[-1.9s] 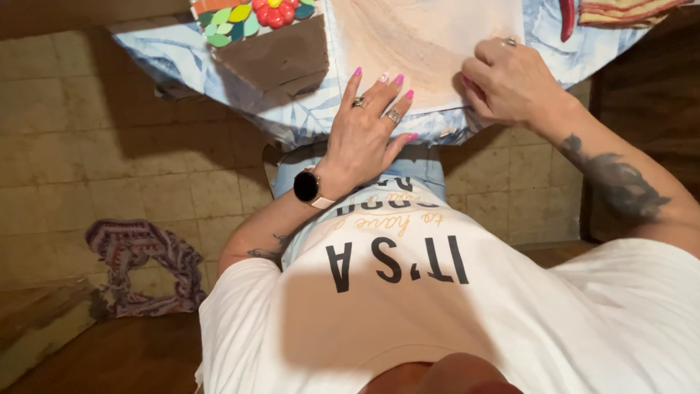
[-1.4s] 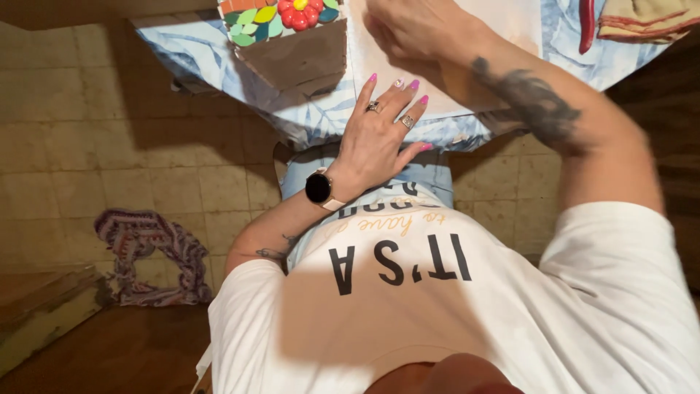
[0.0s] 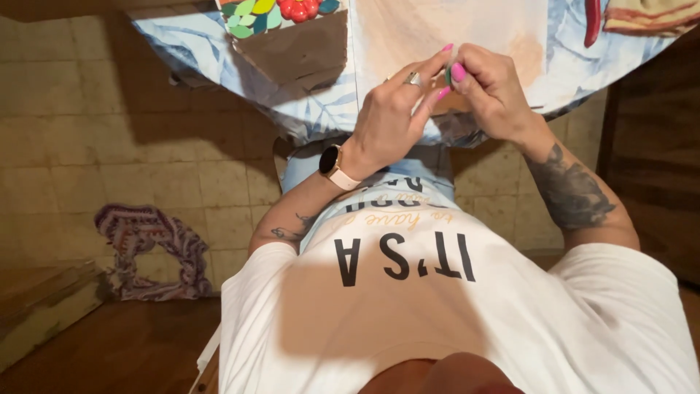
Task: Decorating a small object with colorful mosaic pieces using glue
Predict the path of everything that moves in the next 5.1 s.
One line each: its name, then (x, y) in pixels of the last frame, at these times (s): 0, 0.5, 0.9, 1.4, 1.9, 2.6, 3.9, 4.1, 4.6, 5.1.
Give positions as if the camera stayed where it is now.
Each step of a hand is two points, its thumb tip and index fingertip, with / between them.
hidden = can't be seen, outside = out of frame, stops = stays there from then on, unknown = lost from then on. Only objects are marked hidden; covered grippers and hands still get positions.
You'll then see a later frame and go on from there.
left hand: (441, 90)/(449, 51) (435, 89)/(416, 100) (425, 140)/(421, 97) (426, 149)/(418, 99) (428, 154)/(420, 98) (432, 108)/(431, 65) (418, 157)/(416, 109) stops
right hand: (454, 68)/(460, 88) (444, 72)/(440, 86) (474, 87)/(486, 90) (391, 47)/(404, 50) (383, 39)/(392, 41) (445, 80)/(453, 88) (402, 33)/(423, 46) (382, 37)/(401, 51) (401, 52)/(420, 64) (516, 94)/(542, 84)

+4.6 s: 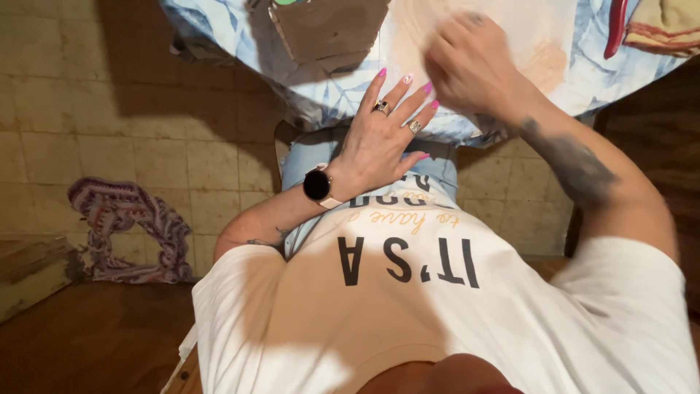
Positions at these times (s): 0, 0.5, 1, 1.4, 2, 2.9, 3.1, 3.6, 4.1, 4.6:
small dark green leaf-shaped mosaic tile: hidden hidden (445, 77) (441, 84) (439, 91) (436, 100) (435, 101) (437, 55) outside hidden
left hand: (429, 156)/(438, 104) (435, 155)/(438, 105) (440, 96)/(444, 53) (441, 104)/(456, 66) (441, 110)/(454, 89) (434, 108)/(447, 80) (434, 108)/(447, 82) (438, 108)/(452, 84) (330, 96)/(325, 64) outside
right hand: (428, 45)/(446, 59) (533, 100)/(559, 93) (453, 83)/(438, 102) (448, 86)/(422, 90) (433, 98)/(420, 108) (423, 116)/(419, 117) (416, 129)/(417, 114) (438, 109)/(430, 106) (430, 3)/outside outside

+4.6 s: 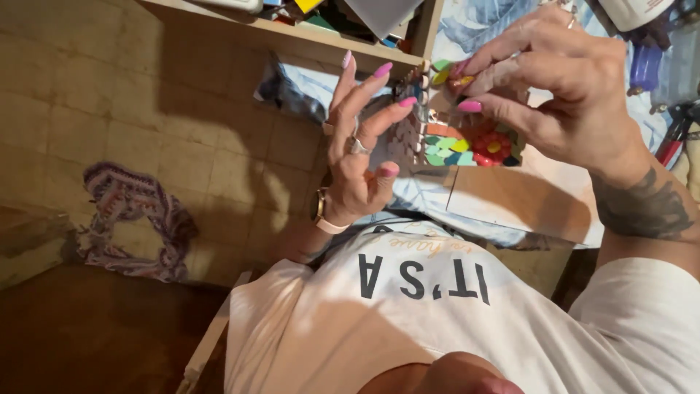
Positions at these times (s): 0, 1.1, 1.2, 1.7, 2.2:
left hand: (389, 168)/(409, 102) (397, 147)/(428, 99) (398, 148)/(428, 99) (400, 150)/(425, 97) (404, 151)/(429, 99)
right hand: (470, 93)/(476, 90) (473, 108)/(458, 94) (476, 106)/(461, 93) (473, 102)/(457, 89) (470, 104)/(456, 91)

